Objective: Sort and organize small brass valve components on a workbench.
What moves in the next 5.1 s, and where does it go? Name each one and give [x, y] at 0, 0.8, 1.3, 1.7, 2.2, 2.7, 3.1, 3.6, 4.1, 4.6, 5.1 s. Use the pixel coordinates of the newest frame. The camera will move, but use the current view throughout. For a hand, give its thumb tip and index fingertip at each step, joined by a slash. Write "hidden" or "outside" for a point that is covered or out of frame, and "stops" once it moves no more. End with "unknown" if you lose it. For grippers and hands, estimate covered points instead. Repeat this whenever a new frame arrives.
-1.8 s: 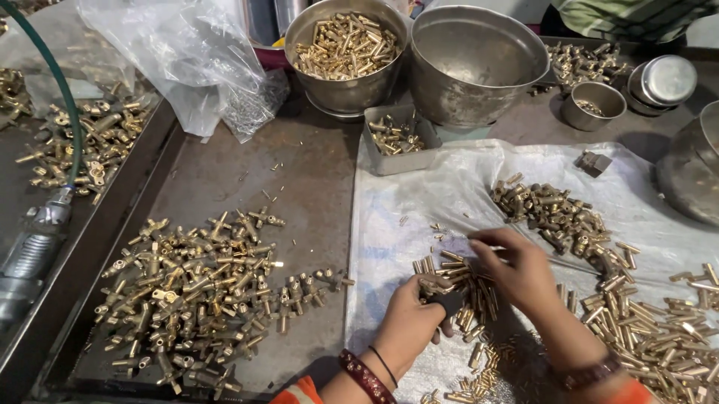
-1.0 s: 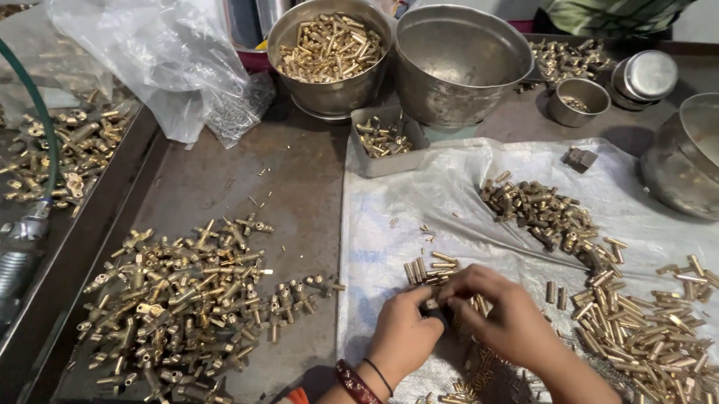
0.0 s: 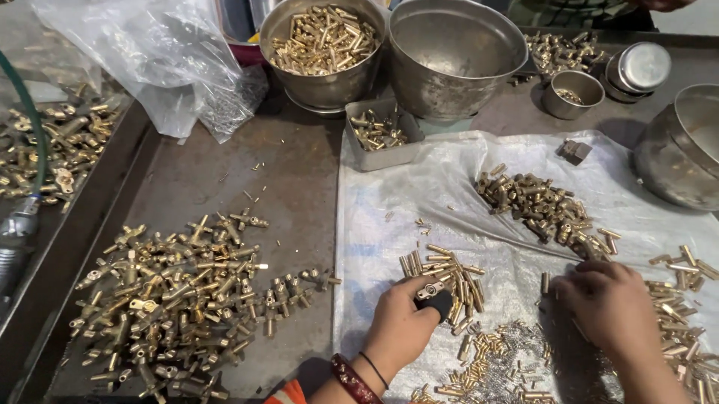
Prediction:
brass valve body: [429, 292] [442, 303] [445, 307] [448, 310] [436, 337] [434, 317] [424, 323] [428, 330] [430, 324] hidden hidden
brass valve body: hidden hidden hidden hidden hidden hidden hidden hidden [565, 241] [518, 243] [452, 284]
short brass cylinder: [518, 293] [461, 294] [469, 286] [454, 302] hidden hidden hidden hidden hidden hidden hidden
left hand: [435, 308]/[436, 283] [439, 321]/[443, 290] [446, 328]/[452, 302] [448, 335]/[456, 322] [454, 309]/[459, 325] [440, 293]/[451, 305] [422, 283]/[439, 302] [428, 294]/[442, 307] [436, 296]/[450, 317] [446, 311]/[449, 303] [442, 322]/[434, 285]
right hand: [564, 284]/[577, 274] [476, 312]/[468, 294] [488, 288]/[485, 273] [471, 309]/[470, 292] [477, 316]/[472, 283] [488, 338]/[480, 317] [456, 317]/[452, 298] [449, 320]/[451, 304] [548, 244]/[561, 232] [518, 255]/[530, 235] [483, 285]/[481, 260]

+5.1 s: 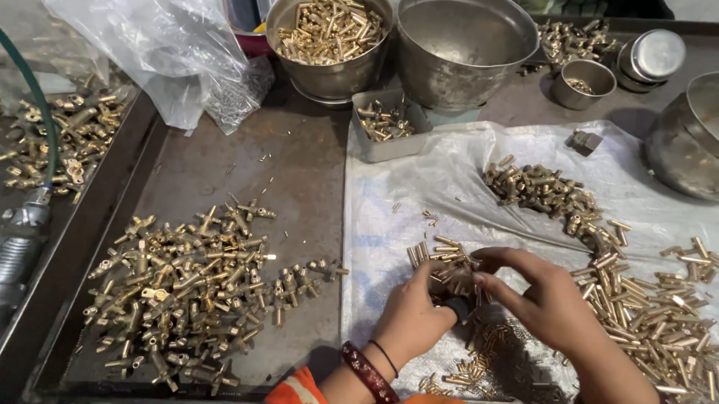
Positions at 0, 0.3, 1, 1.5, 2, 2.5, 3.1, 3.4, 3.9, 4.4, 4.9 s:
brass valve body: [458, 273] [419, 263] [455, 294] [433, 283] [459, 306] [458, 317] [444, 298] [441, 302] stops
short brass cylinder: [532, 270] [532, 270] [532, 270] [500, 283] [472, 295] hidden hidden hidden hidden hidden hidden
left hand: [448, 310]/[441, 274] [432, 285]/[436, 269] [454, 314]/[459, 285] [438, 300]/[441, 279] [458, 325]/[468, 307] [465, 302]/[472, 313] [445, 277]/[455, 286] [440, 271]/[456, 293] [432, 281]/[445, 286] [435, 289]/[443, 301] [436, 286]/[440, 294]
right hand: [490, 273]/[488, 249] [465, 333]/[452, 312] [478, 303]/[475, 289] [524, 270]/[540, 259] [486, 293]/[478, 283] [490, 306]/[481, 286] [491, 328]/[480, 305] [474, 301]/[471, 285] [453, 309]/[454, 290] [458, 317]/[457, 298] [459, 316]/[456, 295]

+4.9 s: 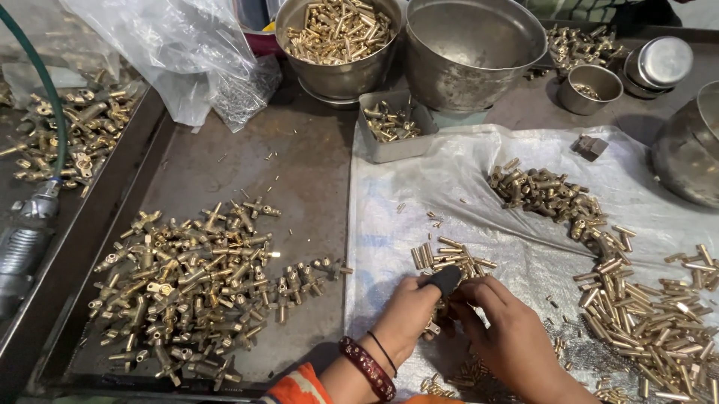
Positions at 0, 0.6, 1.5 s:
left hand: [438, 287]/[442, 294] [253, 258]/[254, 240] [428, 265]/[434, 261]
right hand: [461, 317]/[459, 295] [558, 279]/[560, 265] [481, 306]/[474, 277]

